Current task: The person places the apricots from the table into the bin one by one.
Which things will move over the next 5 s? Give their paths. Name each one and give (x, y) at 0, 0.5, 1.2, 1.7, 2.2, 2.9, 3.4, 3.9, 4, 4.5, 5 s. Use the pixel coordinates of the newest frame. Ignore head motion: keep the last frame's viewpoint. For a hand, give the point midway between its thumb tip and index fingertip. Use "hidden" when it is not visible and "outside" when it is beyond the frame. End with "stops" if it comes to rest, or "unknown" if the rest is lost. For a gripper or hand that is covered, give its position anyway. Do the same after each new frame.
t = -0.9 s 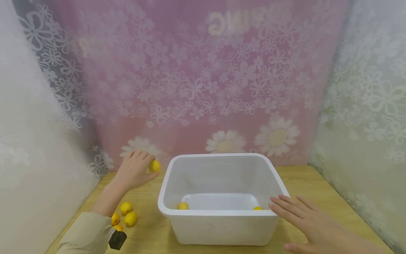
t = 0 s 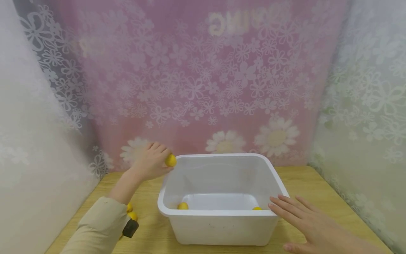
yellow apricot: (171, 160) (179, 160) (197, 201) stops
yellow apricot: (132, 216) (132, 216) (132, 216) (132, 216) (132, 216) (132, 216) (134, 217) (134, 218) (133, 218) (136, 206) (140, 189)
left hand: (176, 162) (183, 163) (170, 162) (153, 177) (145, 192) (139, 212) (142, 217) (139, 220) (139, 220) (142, 207) (145, 190)

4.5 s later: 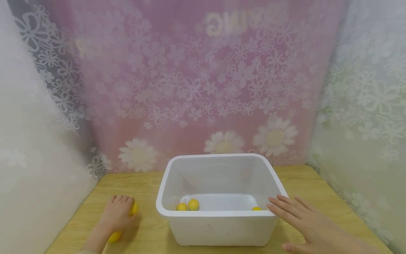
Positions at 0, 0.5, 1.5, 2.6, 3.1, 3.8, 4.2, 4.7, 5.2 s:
yellow apricot: (133, 208) (137, 190) (149, 171) (179, 164) (185, 196) stops
left hand: (140, 208) (143, 192) (155, 172) (184, 166) (182, 164) (158, 173) (146, 185) (134, 211) (123, 230)

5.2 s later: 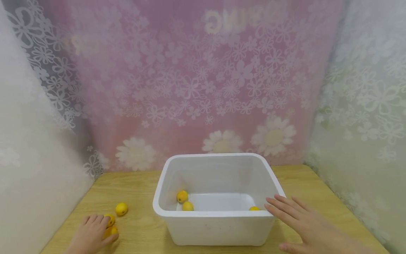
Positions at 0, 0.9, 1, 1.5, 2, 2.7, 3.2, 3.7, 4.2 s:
yellow apricot: (112, 233) (115, 235) (116, 233) (126, 215) (132, 198) (143, 178) (154, 168) (166, 164) (177, 166)
left hand: (120, 230) (124, 235) (125, 233) (134, 217) (138, 200) (150, 179) (160, 169) (170, 167) (181, 168)

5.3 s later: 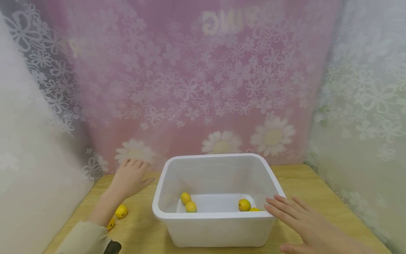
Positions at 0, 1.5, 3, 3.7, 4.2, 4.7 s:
yellow apricot: (121, 211) (123, 210) (131, 200) (138, 182) (142, 175) (149, 168)
left hand: (155, 174) (129, 209) (136, 201) (143, 181) (146, 175) (152, 169)

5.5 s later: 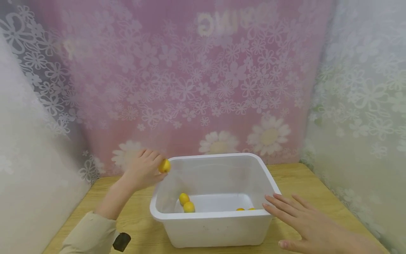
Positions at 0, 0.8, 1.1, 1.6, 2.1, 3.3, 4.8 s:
yellow apricot: (164, 166) (174, 170) (176, 171) (216, 209) stops
orange-yellow apricot: hidden hidden hidden hidden (94, 238) (97, 238) (130, 188)
left hand: (169, 168) (179, 174) (181, 173) (165, 171) (136, 184) (105, 238) (136, 189)

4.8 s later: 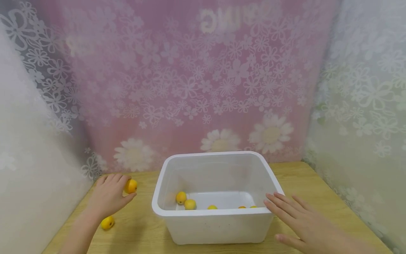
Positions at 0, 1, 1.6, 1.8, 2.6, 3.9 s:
orange-yellow apricot: (131, 186) (169, 164) (177, 160) (240, 203) stops
left hand: (138, 187) (175, 167) (183, 161) (182, 160) (143, 177) (118, 215)

